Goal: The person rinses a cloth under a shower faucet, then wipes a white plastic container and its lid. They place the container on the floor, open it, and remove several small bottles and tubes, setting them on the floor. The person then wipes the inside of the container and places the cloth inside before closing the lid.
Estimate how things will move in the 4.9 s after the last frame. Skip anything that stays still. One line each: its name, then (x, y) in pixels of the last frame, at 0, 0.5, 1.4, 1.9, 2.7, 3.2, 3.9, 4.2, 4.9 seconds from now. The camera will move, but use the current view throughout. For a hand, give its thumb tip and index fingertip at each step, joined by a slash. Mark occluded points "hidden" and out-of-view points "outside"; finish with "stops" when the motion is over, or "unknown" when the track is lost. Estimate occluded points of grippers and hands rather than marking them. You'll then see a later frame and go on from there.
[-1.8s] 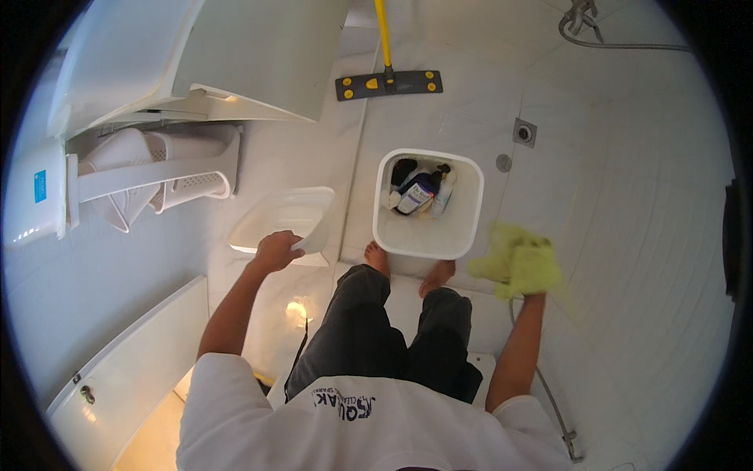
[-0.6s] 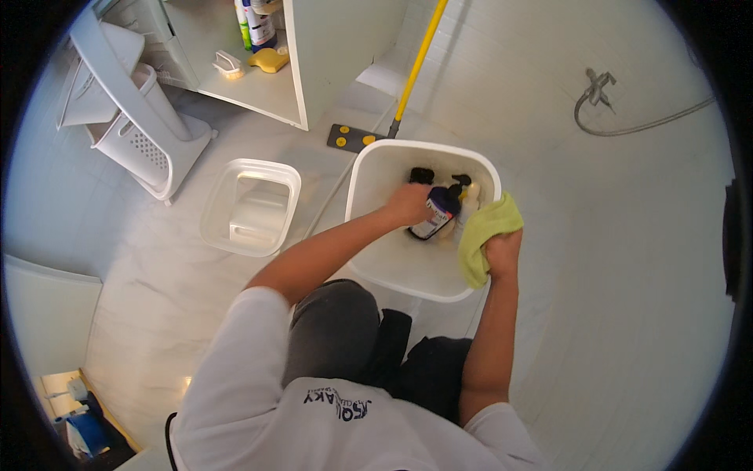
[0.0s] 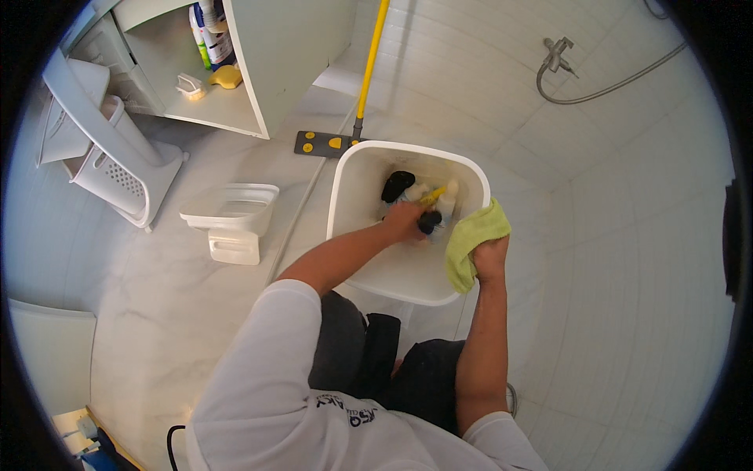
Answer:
white plastic bin: (407, 223) (424, 217) (412, 221) (401, 230) (399, 228) (414, 219) (417, 208) (419, 210) (416, 216)
dark blue pump bottle: (424, 221) (328, 151) (309, 213) stops
tall white bottle: (448, 203) (448, 203) (448, 203) (448, 203) (442, 195) (428, 195) (243, 267) (245, 269) (243, 275)
white bottle with light blue label: hidden (408, 201) (408, 201) (417, 213) (426, 225) (396, 227) (244, 296) (247, 296) (241, 290)
left hand: (421, 239)/(428, 213) (331, 164)/(299, 101) (317, 212)/(296, 189) (415, 216)/(409, 207) (447, 194)/(433, 179) (435, 194)/(419, 170) (242, 268)/(232, 259) (247, 278)/(231, 254) (223, 286)/(185, 268)
right hand: (466, 224)/(476, 210) (487, 224)/(491, 215) (476, 218)/(481, 204) (457, 221)/(465, 205) (454, 222)/(464, 203) (476, 211)/(480, 201) (486, 207)/(487, 199) stops

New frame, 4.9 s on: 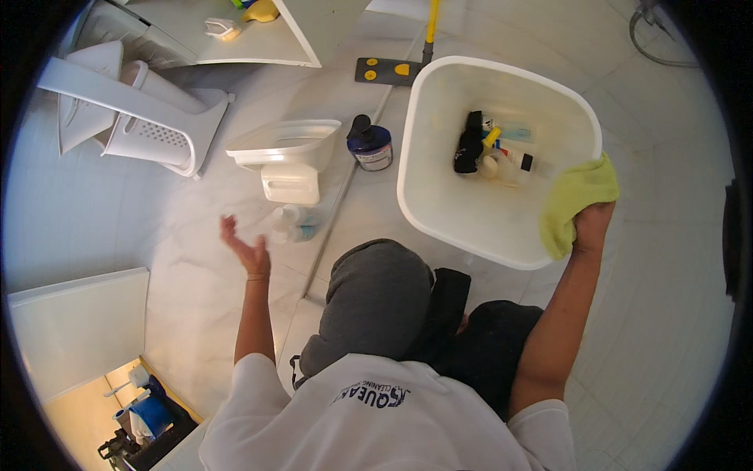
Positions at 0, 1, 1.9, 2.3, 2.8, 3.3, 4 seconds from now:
green cloth: (574, 199) (558, 206) (560, 204) (557, 194) stops
white plastic bin: (498, 162) (476, 190) (479, 184) (478, 179) (484, 177) (485, 165) (481, 169)
bunch of toiletry tubes and bottle: (506, 147) (510, 151) (500, 147) (516, 145) (279, 163) (264, 281) (284, 263)
left hand: (271, 232)/(229, 216) (513, 159)/(513, 142) (507, 165)/(515, 143) (519, 164)/(523, 132) (243, 132)/(257, 115) (257, 247)/(257, 257) (235, 251)/(234, 259)
right hand: (581, 173)/(585, 159) (536, 202)/(554, 170) (544, 197)/(559, 170) (547, 178)/(556, 158) (554, 178)/(561, 162) (569, 171)/(573, 155) (561, 174)/(570, 156)

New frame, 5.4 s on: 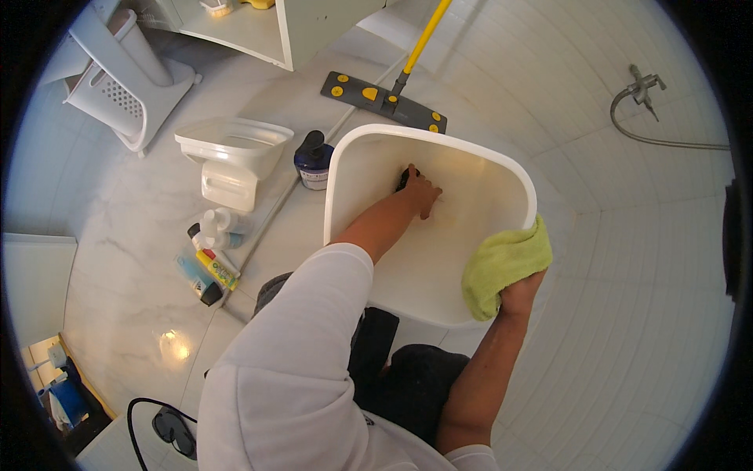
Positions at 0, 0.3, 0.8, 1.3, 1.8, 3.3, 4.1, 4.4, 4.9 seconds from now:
blue sachet: (431, 188) (431, 188) (431, 188) (431, 188) (431, 188) hidden (432, 187) (440, 217) (457, 182)
black glove and cream bath mitt bundle: (406, 180) (406, 180) (406, 180) (406, 180) (406, 180) (406, 180) (406, 180) (444, 216) (464, 189)
left hand: (423, 210)/(437, 190) (422, 205)/(428, 195) (421, 189)/(433, 178) (439, 179)/(435, 172) (429, 203)/(429, 189) (393, 205)/(395, 195) (424, 180)/(426, 170) (424, 208)/(441, 194) (439, 185)/(449, 169)
right hand: (496, 248)/(516, 225) (490, 246)/(511, 222) (486, 247)/(507, 222) (484, 243)/(505, 219) (501, 240)/(520, 222) (494, 233)/(507, 217) (499, 239)/(517, 220) (509, 234)/(522, 218) (500, 233)/(514, 217)

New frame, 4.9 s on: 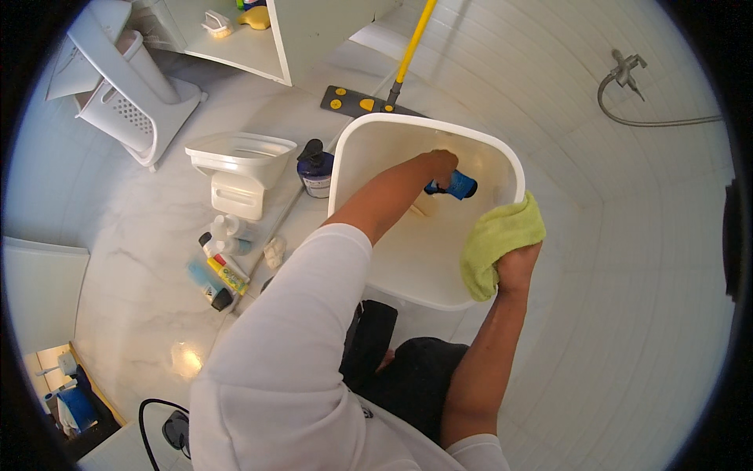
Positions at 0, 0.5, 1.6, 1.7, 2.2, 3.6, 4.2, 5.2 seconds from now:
green cloth: (499, 239) (499, 245) (503, 240) (502, 239) (499, 242) (508, 250) (514, 268) (432, 247)
white plastic bin: (425, 211) (424, 219) (431, 215) (428, 217) (426, 218) (438, 219) (448, 239) (458, 244)
blue sachet: (456, 185) (439, 206) (461, 200) (459, 194) (457, 193) (461, 209) (507, 171) (444, 99)
black glove and cream bath mitt bundle: (461, 188) (432, 211) (466, 225) (473, 226) (476, 214) (457, 210) (631, 224) (468, 62)
left hand: (439, 188)/(448, 172) (431, 218)/(433, 201) (459, 212)/(463, 224) (460, 207)/(468, 220) (460, 205)/(462, 199) (451, 220)/(447, 217) (511, 191)/(518, 189) (455, 131)/(466, 128)
right hand: (493, 222)/(506, 206) (485, 233)/(503, 212) (499, 222)/(509, 207) (499, 221)/(509, 206) (497, 227)/(508, 211) (499, 234)/(517, 214) (528, 240)/(521, 233) (414, 249)/(419, 245)

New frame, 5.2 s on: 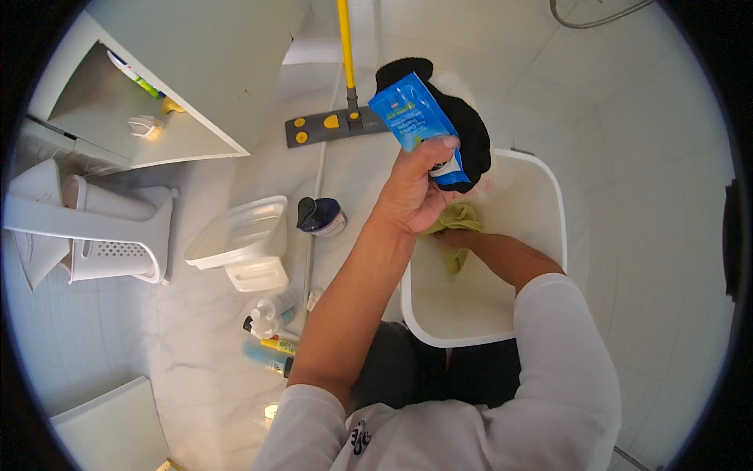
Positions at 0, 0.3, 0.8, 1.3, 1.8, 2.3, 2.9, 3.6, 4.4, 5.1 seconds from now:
green cloth: (456, 227) (442, 245) (451, 235) (422, 265) (419, 289) (444, 294) (632, 238) (578, 228) (442, 259) (472, 301)
blue sachet: (420, 125) (413, 122) (407, 124) (399, 130) (389, 128) (397, 113) (410, 132) (406, 115) (416, 130) (430, 136)
black glove and cream bath mitt bundle: (456, 124) (454, 123) (453, 132) (459, 154) (432, 144) (436, 116) (446, 140) (440, 116) (472, 144) (464, 137)
left hand: (443, 144)/(451, 130) (442, 136)/(448, 126) (435, 136)/(445, 129) (390, 149)/(433, 135) (410, 146)/(449, 138) (414, 129)/(437, 105) (433, 153)/(459, 136) (437, 129)/(455, 111) (433, 144)/(460, 124) (462, 149)/(478, 135)
right hand: (441, 238)/(443, 230) (403, 256)/(403, 248) (445, 270)/(446, 269) (408, 256)/(406, 238) (406, 287)/(407, 290) (416, 293)/(419, 295) (643, 222)/(630, 210) (576, 230)/(554, 219) (429, 288)/(431, 282) (447, 305)/(449, 311)

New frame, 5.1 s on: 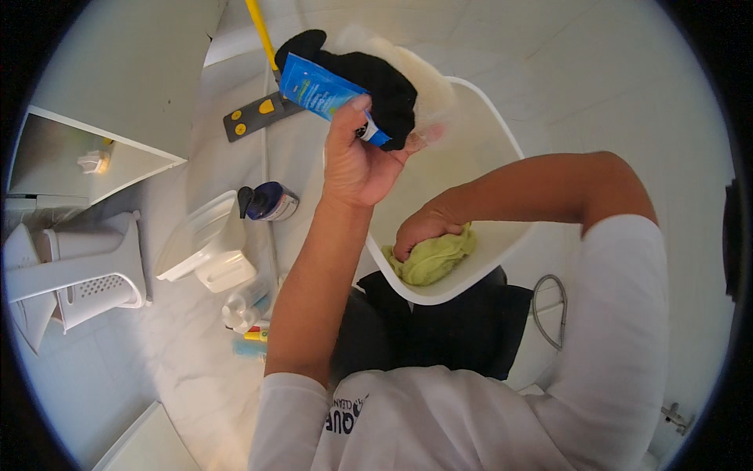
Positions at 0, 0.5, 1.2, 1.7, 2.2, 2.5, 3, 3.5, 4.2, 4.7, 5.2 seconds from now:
green cloth: (432, 256) (649, 198) (600, 200) (619, 246) (609, 225) (559, 203) (506, 238) (512, 246) (506, 242) (503, 214) (373, 241)
white plastic bin: (438, 192) (438, 192) (438, 192) (438, 192) (438, 192) (438, 192) (406, 191) (427, 188) (423, 188) (410, 187) (421, 191)
tall white bottle: (247, 299) (247, 299) (247, 299) (247, 299) (247, 299) (247, 299) (238, 299) (209, 306) (406, 179) (408, 193) (408, 193)
blue sachet: (327, 97) (350, 99) (419, 224) (411, 155) (342, 91) (289, 267) hidden hidden hidden hidden (339, 276)
black glove and cream bath mitt bundle: (379, 88) (412, 93) (412, 248) (404, 230) (404, 230) (404, 230) (404, 230) (404, 230) (404, 230) (404, 230) hidden
left hand: (363, 101)/(382, 82) (380, 111)/(409, 84) (414, 246)/(407, 222) (406, 173)/(388, 168) (358, 126)/(354, 138) (289, 273)/(281, 278) (248, 297)/(222, 289) (194, 313)/(162, 305) (397, 188)/(408, 167) (347, 110)/(319, 70) (314, 131)/(290, 89)
right hand: (406, 264)/(410, 270) (690, 208)/(674, 186) (668, 212)/(660, 190) (668, 246)/(664, 224) (669, 236)/(651, 204) (595, 160)/(572, 152) (518, 190)/(516, 161) (515, 197)/(513, 171) (509, 190)/(511, 170) (470, 165)/(453, 158) (335, 213)/(340, 212)

